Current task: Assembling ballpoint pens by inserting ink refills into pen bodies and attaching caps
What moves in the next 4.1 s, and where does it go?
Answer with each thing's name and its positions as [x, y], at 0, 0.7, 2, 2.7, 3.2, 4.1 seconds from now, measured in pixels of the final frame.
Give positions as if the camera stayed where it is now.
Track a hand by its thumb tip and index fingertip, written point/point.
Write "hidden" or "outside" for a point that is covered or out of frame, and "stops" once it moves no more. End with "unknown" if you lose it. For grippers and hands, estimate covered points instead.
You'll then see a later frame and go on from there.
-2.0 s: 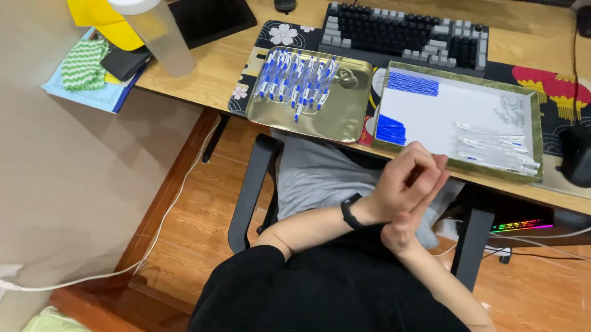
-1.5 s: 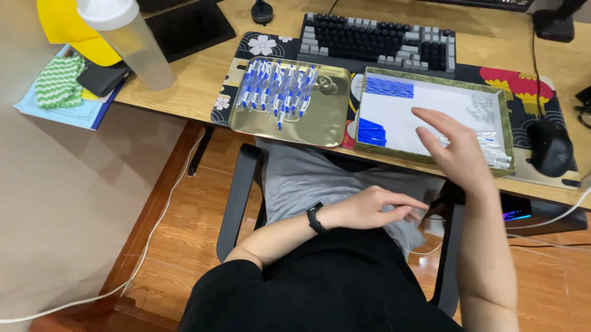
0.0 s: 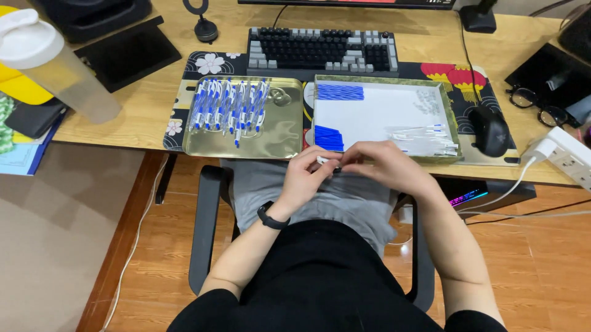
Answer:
clear pen barrel with white clip: [325, 161] [323, 156] [332, 160] [331, 160] [326, 148] [300, 138]
left hand: [336, 162]/[340, 152] [329, 154]/[346, 152] [335, 164]/[340, 151] [335, 163]/[340, 152] [328, 155]/[330, 143] [307, 141]/[313, 118]
right hand: [341, 172]/[336, 162] [421, 100]/[423, 105] [355, 153]/[357, 148] [351, 156]/[351, 150] [338, 102]/[337, 97] [344, 96]/[344, 91]

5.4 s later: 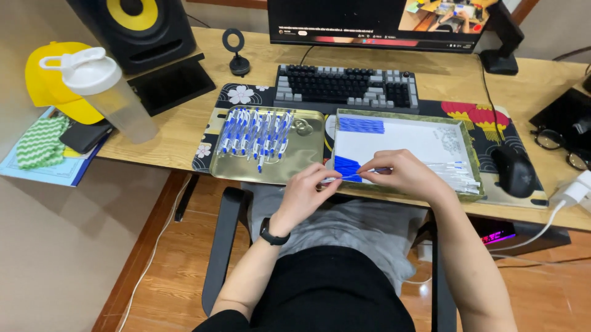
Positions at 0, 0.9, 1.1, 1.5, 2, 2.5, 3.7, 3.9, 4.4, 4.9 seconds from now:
clear pen barrel with white clip: [323, 183] [323, 180] [325, 179] [316, 176] [316, 178] [330, 187] [337, 200] [341, 201] [335, 198] [346, 197]
thin blue ink refill: [351, 175] [347, 175] [339, 174] hidden hidden hidden hidden hidden hidden hidden
blue pen cap plunger: hidden hidden hidden hidden [342, 154] [383, 180] [362, 198] [363, 198] [364, 194] [367, 193]
left hand: [339, 181]/[341, 178] [338, 180]/[341, 175] [340, 180]/[344, 172] [332, 175]/[335, 165] [330, 176]/[333, 167] [346, 187]/[349, 178] [356, 203]/[359, 194] [359, 205]/[361, 196] [354, 200]/[356, 193] [350, 201]/[355, 182]
right hand: [362, 174]/[357, 174] [356, 176]/[353, 175] [346, 180]/[338, 167] [342, 152]/[342, 151] [346, 156]/[344, 153] [382, 178]/[386, 167] [374, 198]/[373, 190] [374, 197]/[374, 192] stops

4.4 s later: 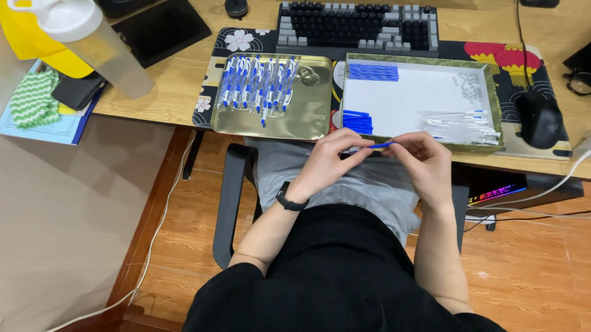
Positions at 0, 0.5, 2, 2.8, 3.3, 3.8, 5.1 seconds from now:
clear pen barrel with white clip: [349, 150] [361, 149] [382, 159] [378, 161] [320, 113] [249, 64] hidden
blue pen cap plunger: [380, 146] [384, 145] [406, 164] [365, 125] [341, 102] hidden hidden
left hand: [370, 152]/[372, 144] [364, 153]/[371, 132] [377, 162]/[383, 151] [378, 158]/[384, 156] [329, 120]/[328, 100] [261, 61]/[245, 69] [373, 145]/[386, 165]
right hand: [389, 146]/[391, 137] [388, 145]/[391, 142] [419, 160]/[442, 112] [393, 171]/[425, 113] [448, 142]/[482, 108] [425, 131]/[433, 109] [378, 145]/[371, 175]

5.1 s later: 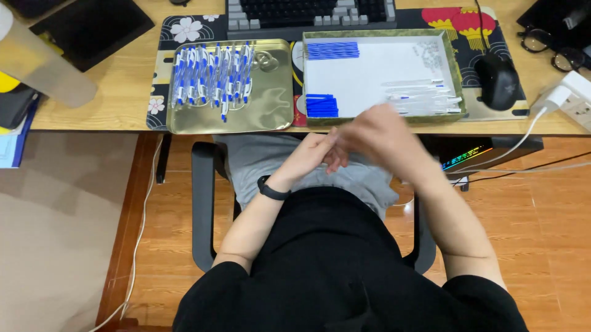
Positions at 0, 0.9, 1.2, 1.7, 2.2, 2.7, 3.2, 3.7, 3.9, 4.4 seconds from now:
clear pen barrel with white clip: [332, 137] [344, 133] [347, 136] [350, 137] [339, 133] [327, 135] [327, 132] [327, 133] [327, 131] [285, 107]
small metal spring: hidden hidden hidden hidden [385, 69] [339, 127] [343, 124] hidden hidden hidden
left hand: [335, 130]/[351, 149] [342, 138]/[354, 144] [346, 140]/[356, 148] [350, 146]/[354, 147] [341, 139]/[348, 126] [333, 139]/[338, 128] [330, 136]/[333, 126] [331, 137]/[334, 125] [331, 136]/[334, 125] [291, 112]/[290, 104]
right hand: [335, 131]/[334, 162] [426, 61]/[426, 62] [423, 54]/[423, 58] [409, 55]/[405, 62] [388, 68]/[387, 66] [341, 128]/[344, 124] [346, 125]/[347, 122] [343, 126]/[344, 121] [341, 128]/[343, 120] [333, 80]/[329, 76]

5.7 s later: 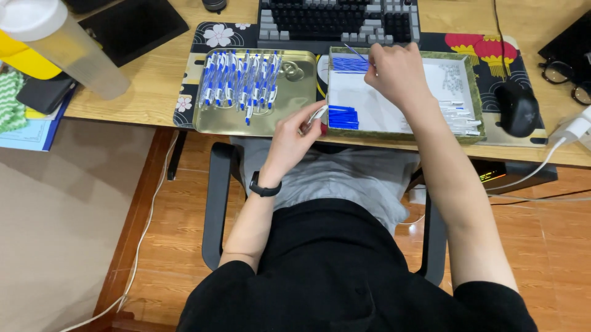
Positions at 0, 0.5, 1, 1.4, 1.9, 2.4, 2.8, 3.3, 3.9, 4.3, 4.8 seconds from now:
clear pen barrel with white clip: [313, 117] [315, 127] [314, 131] [305, 127] [302, 124] [309, 126] [323, 133] [323, 133] [323, 132] [326, 133] [317, 120]
thin blue ink refill: [356, 53] [348, 116] [339, 121] [315, 120] hidden hidden hidden hidden hidden hidden hidden
blue pen cap plunger: hidden hidden hidden hidden [334, 106] [352, 94] [359, 108] [354, 114] [345, 123] [342, 126] [348, 141]
left hand: [318, 121]/[326, 103] [332, 126]/[333, 117] [331, 129]/[333, 122] [322, 123]/[326, 113] [322, 119]/[325, 106] [327, 124]/[330, 113] [338, 130]/[342, 122] [337, 132]/[340, 121] [338, 132]/[339, 122] [340, 135]/[340, 113] [328, 128]/[344, 122]
right hand: [377, 64]/[377, 63] [369, 117]/[366, 114] [363, 118]/[361, 117] [368, 81]/[364, 56] [340, 106]/[338, 102] [355, 99]/[349, 89] [358, 110]/[362, 106] [359, 111]/[363, 107] [346, 122]/[348, 113] [346, 125]/[343, 121] [344, 143]/[346, 135]

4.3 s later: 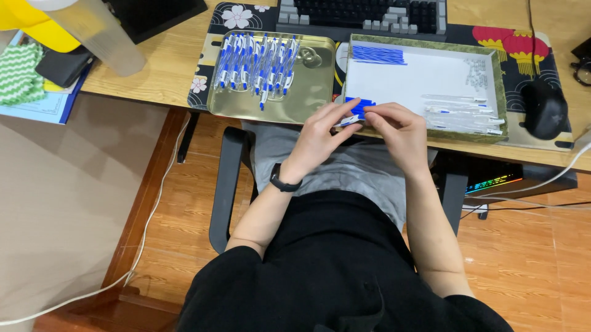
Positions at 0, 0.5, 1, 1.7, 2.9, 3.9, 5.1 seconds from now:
clear pen barrel with white clip: [344, 123] [336, 108] [341, 110] [359, 124] [370, 128] [362, 119] [313, 44]
blue pen cap plunger: [362, 116] [367, 132] [371, 139] [384, 126] [395, 130] [386, 116] [328, 23]
left hand: [358, 126]/[361, 102] [348, 117]/[365, 112] [353, 122]/[371, 120] [360, 127]/[362, 117] [376, 133]/[379, 120] [364, 125]/[370, 113] [313, 50]/[315, 42]
right hand: [366, 115]/[363, 111] [362, 134]/[365, 126] [356, 142]/[365, 130] [449, 123]/[480, 94] [422, 148]/[447, 90] [430, 135]/[448, 90] [437, 115]/[458, 89]

